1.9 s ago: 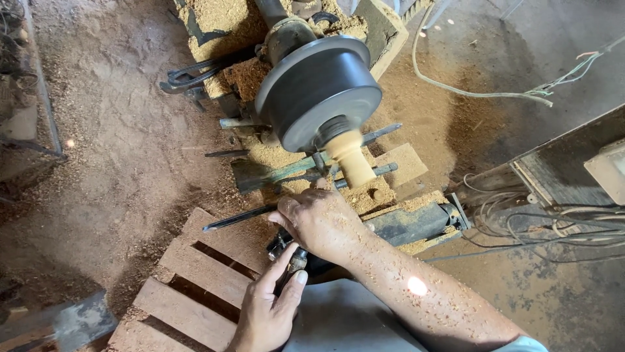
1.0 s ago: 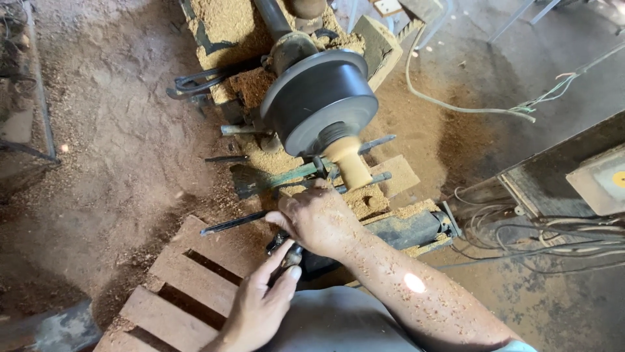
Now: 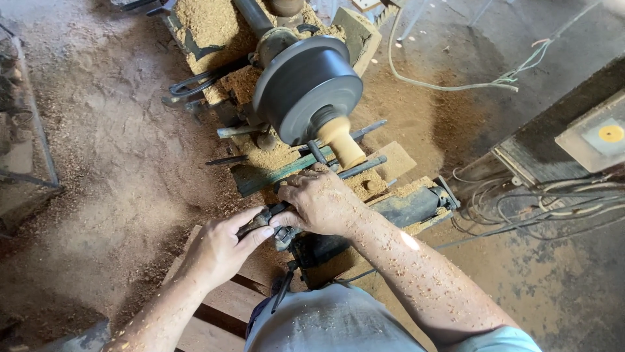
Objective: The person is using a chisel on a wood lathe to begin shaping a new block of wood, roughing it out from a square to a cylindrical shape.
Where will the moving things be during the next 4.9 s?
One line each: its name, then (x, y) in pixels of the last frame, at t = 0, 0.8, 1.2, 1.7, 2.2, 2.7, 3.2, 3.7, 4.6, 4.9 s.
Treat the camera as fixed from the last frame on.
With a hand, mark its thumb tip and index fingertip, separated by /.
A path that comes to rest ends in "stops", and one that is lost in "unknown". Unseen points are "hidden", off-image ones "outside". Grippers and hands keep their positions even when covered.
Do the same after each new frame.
left hand: (270, 231)/(261, 208) (262, 224)/(258, 218) (266, 226)/(262, 216) (264, 230)/(251, 210) (267, 226)/(256, 212) (266, 227)/(256, 209) (267, 217)/(252, 202) stops
right hand: (271, 223)/(286, 199) (275, 214)/(292, 202) (275, 214)/(291, 203) (269, 218)/(289, 200) (270, 218)/(289, 202) (269, 218)/(288, 200) (273, 209)/(284, 191) (259, 215)/(275, 198) (264, 212)/(289, 197) (267, 209)/(289, 193)

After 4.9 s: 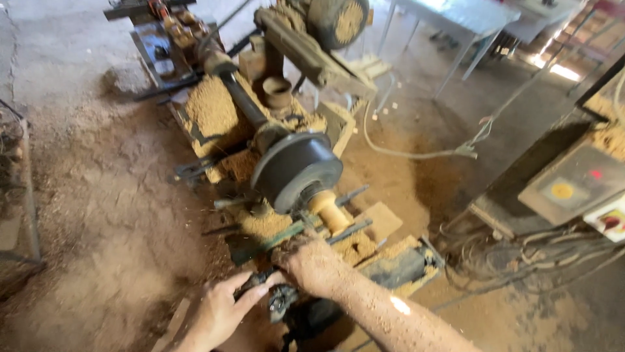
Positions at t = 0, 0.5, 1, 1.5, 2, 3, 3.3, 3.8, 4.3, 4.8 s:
dark-handled woodturning chisel: (262, 277) (263, 277) (265, 275) (266, 275) (266, 276) (267, 276) (267, 274) (275, 273) stops
left hand: (262, 285)/(248, 272) (266, 289)/(252, 273) (265, 290)/(251, 274) (265, 292)/(253, 273) (266, 291)/(252, 272) (266, 290)/(255, 269) (271, 283)/(254, 267) (277, 283)/(267, 273) (274, 283)/(268, 274) (272, 285)/(264, 272)
right hand: (266, 282)/(286, 264) (269, 279)/(283, 262) (273, 272)/(286, 261) (278, 271)/(284, 260) (279, 270)/(286, 260) (274, 278)/(290, 262) (274, 279)/(296, 261) (285, 274)/(290, 260) stops

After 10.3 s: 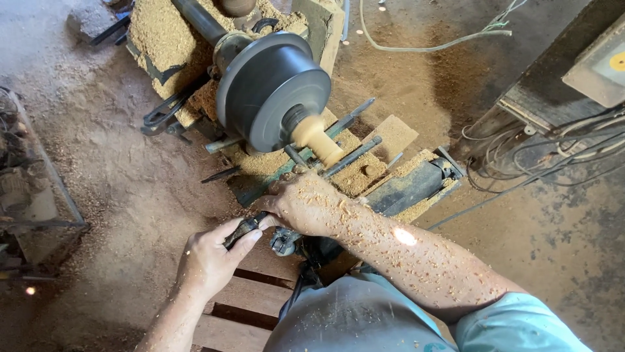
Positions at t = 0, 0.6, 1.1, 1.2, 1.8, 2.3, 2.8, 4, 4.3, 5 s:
left hand: (255, 236)/(244, 219) (256, 236)/(249, 221) (258, 237)/(246, 220) (257, 237)/(247, 221) (260, 238)/(254, 231) (259, 237)/(248, 227) stops
right hand: (261, 220)/(262, 207) (267, 217)/(272, 209) (267, 218)/(270, 207) (266, 221)/(271, 209) (261, 223)/(269, 213) (259, 229)/(271, 214) (259, 218)/(267, 212) (262, 212)/(272, 214) (269, 209)/(274, 214) (266, 217)/(268, 211)

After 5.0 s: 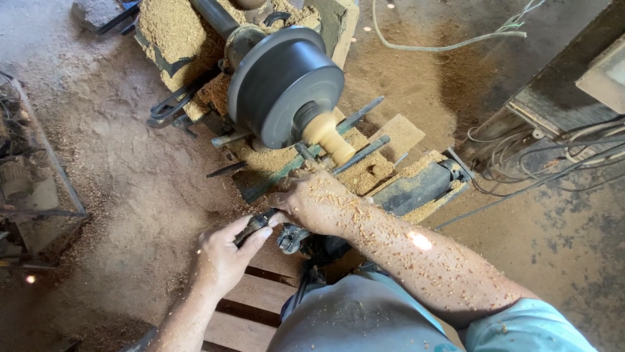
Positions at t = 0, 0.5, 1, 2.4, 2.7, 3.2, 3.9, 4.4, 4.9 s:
right hand: (276, 210)/(279, 204) (273, 217)/(281, 204) (273, 218)/(282, 208) (275, 217)/(282, 208) (270, 224)/(286, 209) (274, 227)/(283, 212) (269, 224)/(280, 211) (273, 225)/(280, 211) (274, 227)/(280, 213)

